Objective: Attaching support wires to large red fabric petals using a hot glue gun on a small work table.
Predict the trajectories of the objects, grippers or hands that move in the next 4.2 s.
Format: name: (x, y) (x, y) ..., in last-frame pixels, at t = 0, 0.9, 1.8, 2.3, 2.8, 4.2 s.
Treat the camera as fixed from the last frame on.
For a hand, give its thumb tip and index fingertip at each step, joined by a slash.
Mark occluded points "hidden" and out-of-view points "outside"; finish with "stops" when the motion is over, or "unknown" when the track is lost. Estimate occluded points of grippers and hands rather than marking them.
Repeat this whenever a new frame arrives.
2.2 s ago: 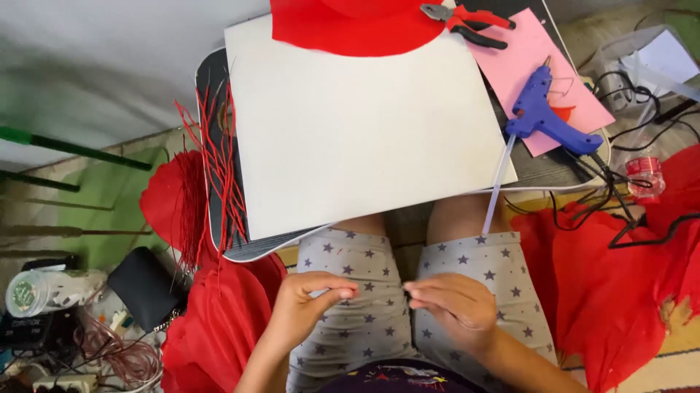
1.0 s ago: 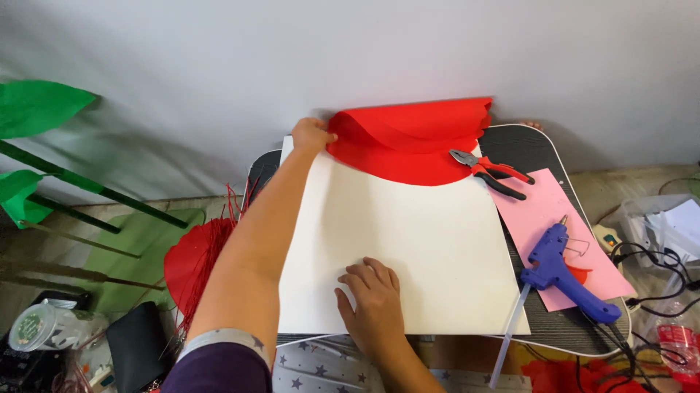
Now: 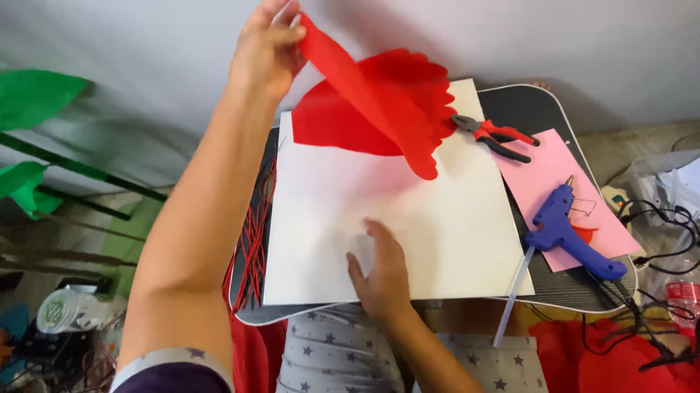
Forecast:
red scalloped fabric petal: (366, 96) (377, 293) (388, 245) (370, 216) (360, 217) (354, 222)
stack of red fabric petals: (377, 104) (374, 94) (367, 114) (367, 114) (367, 114) (394, 114)
left hand: (295, 33)/outside (384, 148)/(383, 132) (342, 192)/(340, 186) (350, 225)/(341, 178) (339, 279)/(336, 229) (377, 103)/(388, 93)
right hand: (351, 258)/(368, 224) (394, 323)/(419, 334) (426, 278)/(443, 269) (410, 284)/(430, 264) (391, 273)/(409, 244) (357, 284)/(372, 250)

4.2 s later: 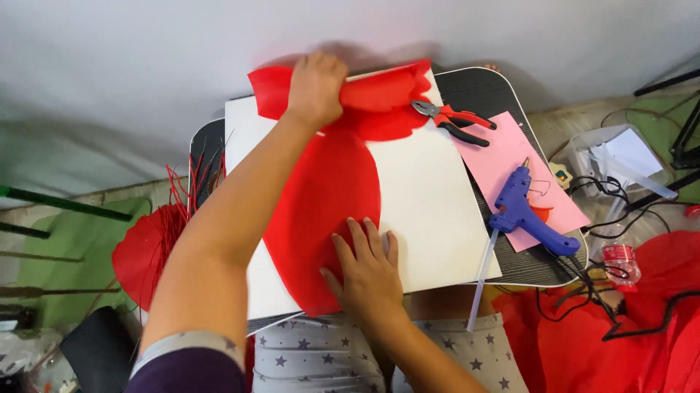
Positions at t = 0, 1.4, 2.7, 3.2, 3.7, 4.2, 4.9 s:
stack of red fabric petals: (348, 98) (334, 98) (306, 100) (321, 94) (323, 101) (342, 84) (267, 168)
left hand: (330, 89)/(340, 78) (304, 157)/(300, 134) (316, 309)/(292, 267) (324, 315)/(299, 265) (329, 318)/(303, 264) (332, 311)/(307, 257) (176, 297)/(164, 284)
right hand: (326, 270)/(338, 235) (328, 267)/(340, 232) (320, 109)/(313, 108) (353, 72)/(348, 54) (362, 80)/(354, 75) (379, 59)/(377, 40) (313, 280)/(319, 251)

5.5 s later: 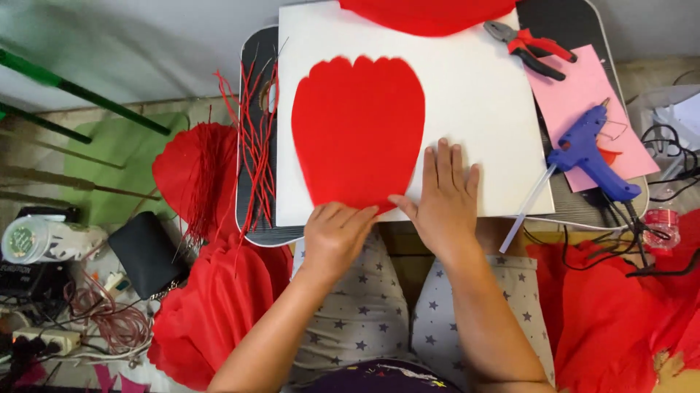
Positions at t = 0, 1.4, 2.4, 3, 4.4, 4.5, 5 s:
red scalloped fabric petal: (359, 131) (363, 136) (373, 143) (362, 138) (362, 132) stops
left hand: (376, 215)/(379, 208) (326, 175)/(343, 162) (382, 226)/(384, 199) (428, 245)/(408, 229) (402, 244)/(404, 247) (405, 246)/(405, 244) (400, 246)/(403, 238)
right hand: (389, 194)/(429, 152) (389, 266)/(386, 248) (459, 223)/(446, 232) (444, 224)/(415, 227) (418, 232)/(404, 221) (419, 233)/(409, 227) (440, 217)/(422, 245)

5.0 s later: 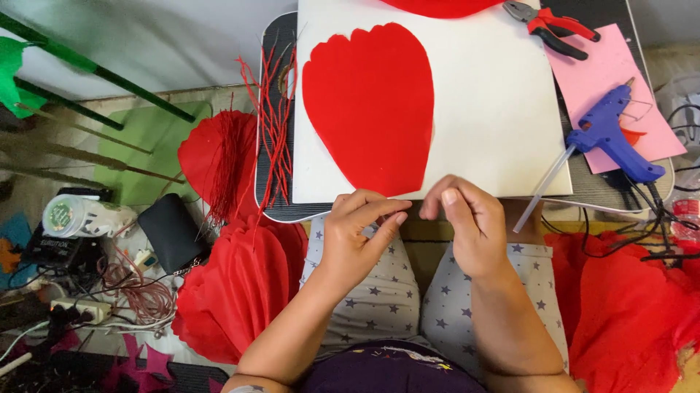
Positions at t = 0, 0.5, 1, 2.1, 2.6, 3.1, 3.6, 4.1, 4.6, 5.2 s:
thin red-wrapped wire: hidden hidden hidden hidden hidden hidden (254, 101) (240, 82) (266, 80) (262, 84)
left hand: (405, 213)/(408, 205) (319, 192)/(322, 180) (238, 174)/(234, 162) (250, 142)/(248, 139) (267, 116)/(257, 122) (253, 105)/(238, 85) (252, 91)/(251, 97) (243, 80)/(244, 73) (270, 81)/(273, 76) (264, 82)/(267, 77)
right hand: (444, 182)/(427, 213) (385, 180)/(397, 148) (394, 170)/(410, 134) (392, 167)/(408, 142) (390, 169)/(407, 144) (393, 170)/(409, 146) (394, 168)/(409, 147) (393, 170)/(408, 149) (395, 170)/(408, 148) (267, 175)/(267, 139)

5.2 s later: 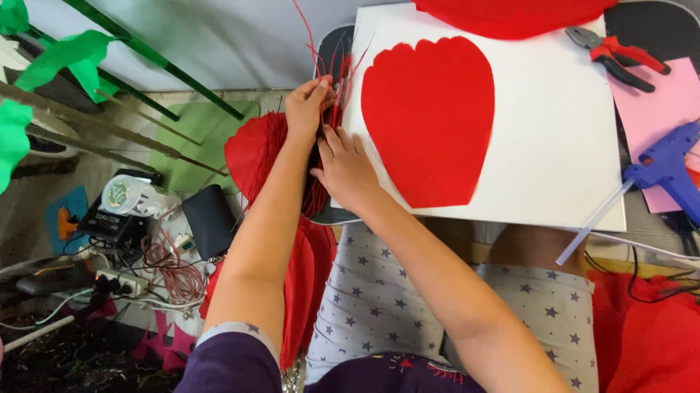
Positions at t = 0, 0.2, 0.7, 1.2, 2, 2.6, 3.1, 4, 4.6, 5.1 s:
thin red-wrapped wire: (320, 85) (302, 77) (231, 37) (310, 105) (458, 232) (444, 244) (445, 244) (468, 243) (475, 248) (474, 255)
left hand: (323, 84)/(326, 79) (300, 72)/(306, 69) (221, 18)/(230, 10) (140, 313)/(141, 306) (432, 255)/(439, 247) (439, 248)/(450, 239) (445, 248)/(454, 235) (469, 246)/(479, 245) (474, 252)/(480, 250) (474, 258)/(483, 256)
right hand: (314, 171)/(320, 138) (311, 172)/(322, 139) (315, 170)/(327, 137) (312, 165)/(318, 136) (479, 209)/(473, 209) (478, 218)/(465, 219) (478, 214)/(466, 217) (506, 214)/(490, 219) (510, 223)/(492, 228) (514, 227)/(501, 234)

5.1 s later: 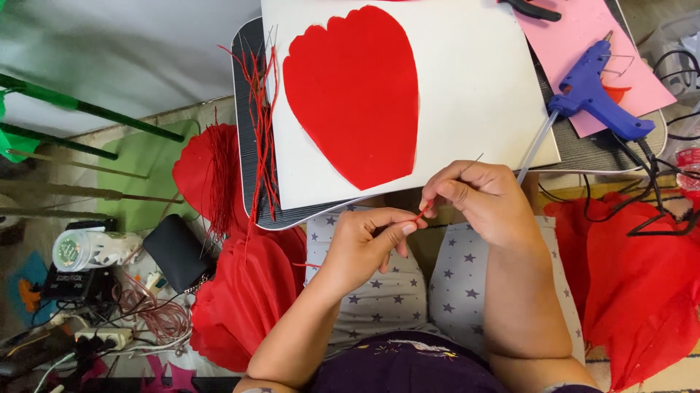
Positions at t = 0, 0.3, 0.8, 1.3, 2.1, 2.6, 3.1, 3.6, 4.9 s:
thin red-wrapped wire: (411, 222) (401, 213) (406, 215) (401, 211) (407, 215) (404, 210) (411, 196) (416, 199) (404, 192)
left hand: (411, 224)/(421, 220) (408, 216)/(412, 204) (408, 220)/(415, 212) (401, 216)/(408, 208) (407, 220)/(410, 212) (403, 221)/(404, 208) (398, 221)/(402, 207) (402, 230)/(410, 216) (395, 214)/(397, 202)
right hand: (441, 183)/(432, 193) (433, 192)/(425, 192) (437, 190)/(429, 196) (424, 187)/(421, 187) (436, 176)/(428, 186) (443, 164)/(431, 176) (433, 166)/(430, 168) (423, 175)/(416, 187) (420, 175)/(408, 182)

